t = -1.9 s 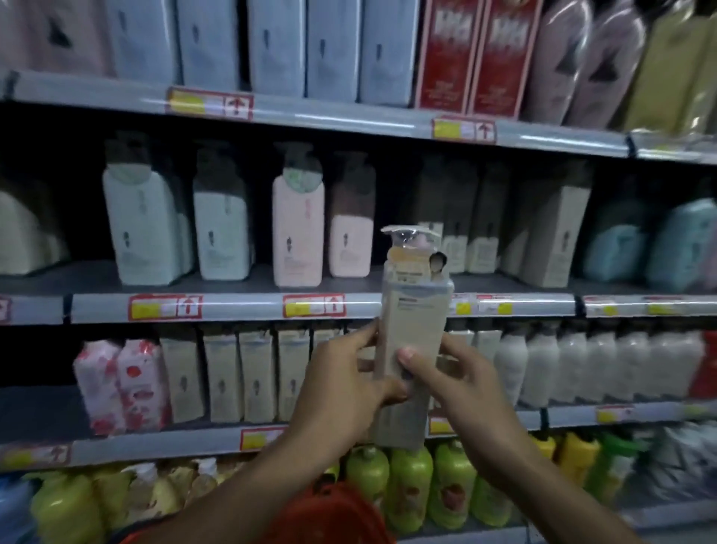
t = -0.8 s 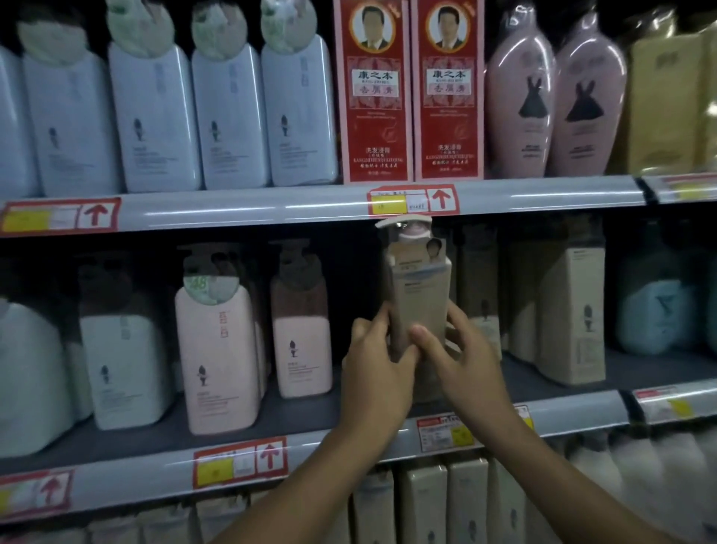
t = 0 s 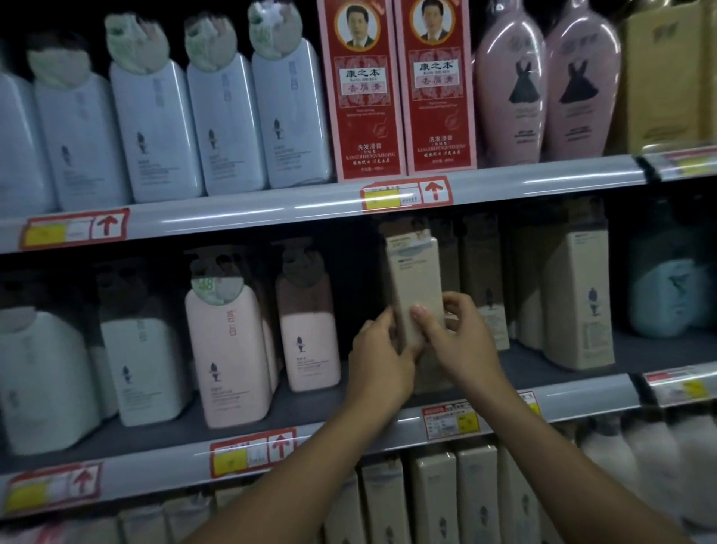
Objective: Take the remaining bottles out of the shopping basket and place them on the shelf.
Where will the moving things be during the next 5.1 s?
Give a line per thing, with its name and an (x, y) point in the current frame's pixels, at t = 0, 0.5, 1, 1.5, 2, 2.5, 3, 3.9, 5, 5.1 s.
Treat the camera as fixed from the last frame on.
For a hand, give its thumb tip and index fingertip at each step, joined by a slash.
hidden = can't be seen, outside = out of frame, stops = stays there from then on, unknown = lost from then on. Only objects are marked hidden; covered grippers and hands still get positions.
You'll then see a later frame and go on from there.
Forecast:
left hand: (422, 335)/(414, 308) (421, 368)/(403, 320) (416, 377)/(396, 329) (359, 354)/(363, 388) outside outside outside outside outside outside
right hand: (415, 309)/(432, 298) (423, 355)/(431, 321) (423, 358)/(429, 320) (388, 374)/(403, 349) outside outside outside outside outside outside

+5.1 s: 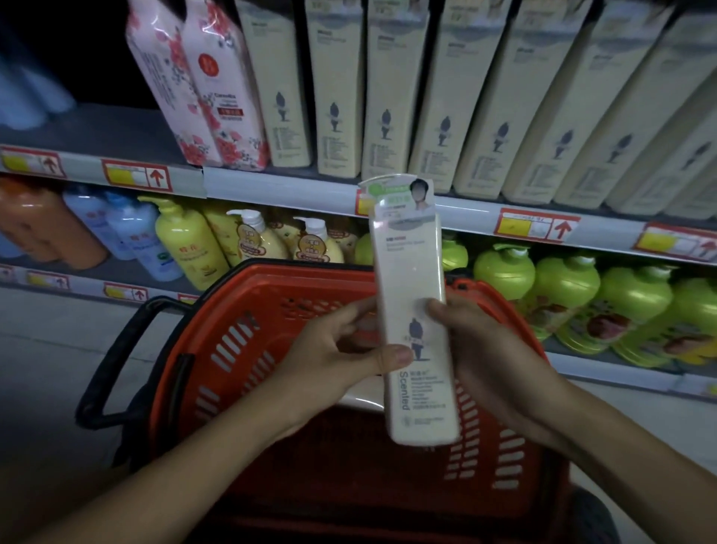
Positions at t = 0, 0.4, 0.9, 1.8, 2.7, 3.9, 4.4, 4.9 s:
tall beige pump bottle: (412, 316) (445, 342) (570, 260) hidden outside outside outside outside
left hand: (401, 361)/(396, 304) (433, 372)/(436, 325) (538, 344)/(534, 232) unknown
right hand: (416, 305)/(401, 303) (452, 353)/(437, 330) (571, 297)/(557, 247) unknown

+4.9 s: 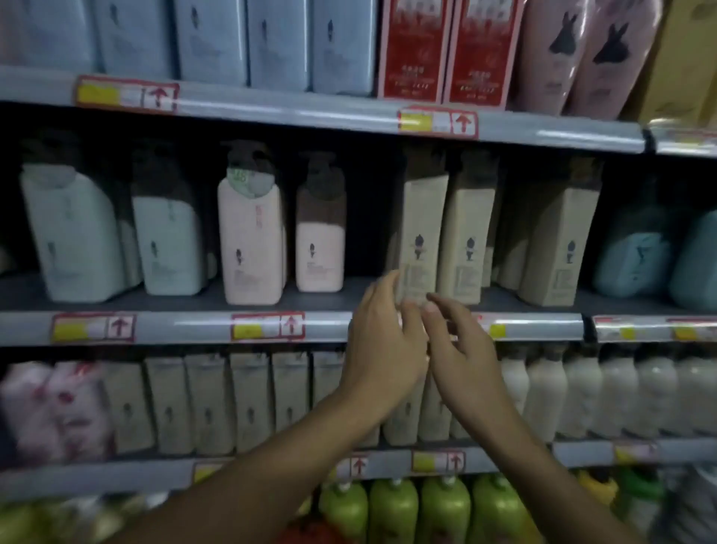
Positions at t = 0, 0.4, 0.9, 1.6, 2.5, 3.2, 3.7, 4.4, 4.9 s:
tall beige pump bottle: outside outside outside outside outside outside (248, 517) (563, 282) (563, 222)
left hand: (409, 290)/(404, 265) outside outside outside outside outside/(226, 542) outside/(260, 461) (526, 332)/(514, 255) (548, 259)/(543, 222)
right hand: (428, 303)/(423, 289) outside outside outside outside outside outside/(265, 520) (528, 333)/(532, 288) (551, 257)/(554, 225)

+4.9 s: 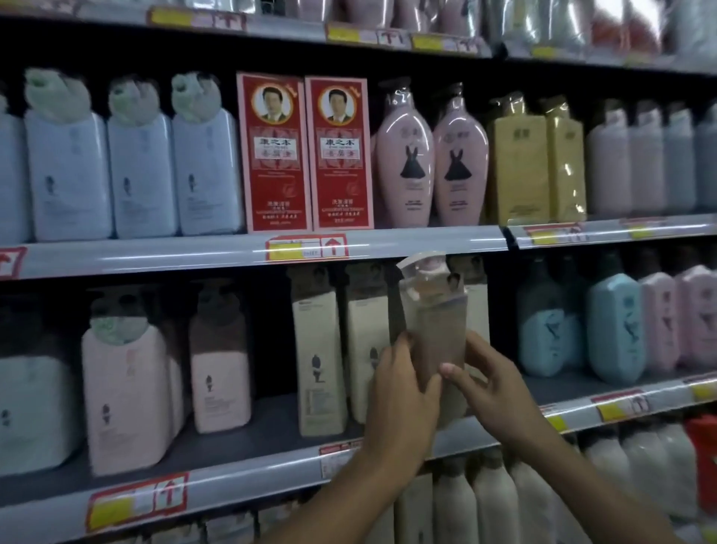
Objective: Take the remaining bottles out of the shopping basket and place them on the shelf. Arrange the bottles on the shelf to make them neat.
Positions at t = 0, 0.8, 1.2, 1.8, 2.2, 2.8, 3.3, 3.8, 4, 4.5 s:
tall beige pump bottle: (437, 337) (434, 331) (416, 335) (421, 332) (414, 332) (419, 330) (419, 331) (417, 327) (417, 327) hidden
left hand: (440, 369)/(428, 330) (431, 358)/(415, 325) (421, 354)/(409, 340) (426, 354)/(409, 324) (419, 356)/(406, 323) (449, 393)/(422, 345) (451, 380)/(409, 338) (418, 358)/(415, 323) (319, 393)/(320, 355) outside
right hand: (446, 365)/(441, 330) (442, 358)/(438, 327) (428, 355)/(434, 321) (428, 351)/(437, 317) (429, 360)/(433, 328) (435, 359)/(442, 333) (438, 360)/(429, 343) (419, 340)/(417, 322) (345, 389)/(343, 349) outside

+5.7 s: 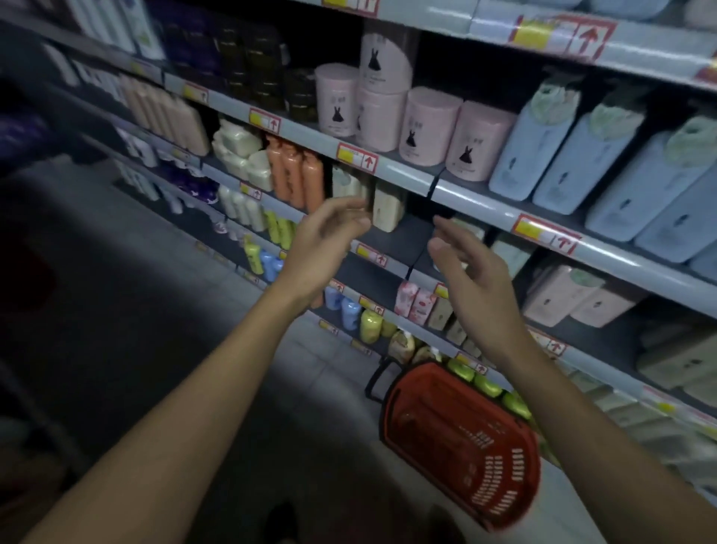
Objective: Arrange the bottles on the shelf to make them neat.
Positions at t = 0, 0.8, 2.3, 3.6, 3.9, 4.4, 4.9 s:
cream pump bottle with round tag: (347, 183) (347, 183) (354, 187) (349, 189) (346, 199) stops
left hand: (363, 222)/(366, 204) (334, 251)/(341, 234) (358, 211)/(339, 193) (355, 212)/(338, 201) (395, 236)/(397, 225) (454, 260)/(443, 232) (458, 257)/(450, 233)
right hand: (435, 240)/(434, 213) (379, 267)/(394, 254) (364, 220)/(378, 214) (367, 223)/(379, 218) (402, 233)/(412, 227) (473, 275)/(489, 271) (477, 266)/(492, 260)

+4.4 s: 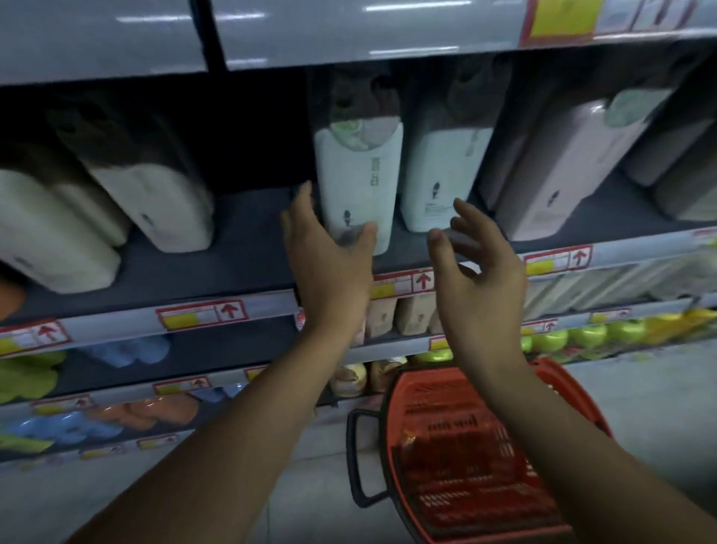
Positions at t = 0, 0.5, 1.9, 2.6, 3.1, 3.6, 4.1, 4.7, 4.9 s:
pale pink pump bottle with round tag: (571, 163) (571, 163) (571, 163) (563, 150) (558, 150) (557, 173) stops
left hand: (371, 223)/(312, 181) (368, 213)/(323, 177) (433, 214)/(396, 194) (579, 181)/(542, 146) (556, 181)/(526, 141) (624, 189)/(582, 151) outside outside outside
right hand: (441, 229)/(456, 200) (429, 206)/(441, 177) (493, 200)/(509, 180) (595, 206)/(614, 171) (573, 211)/(606, 171) (646, 205)/(687, 168) outside outside outside

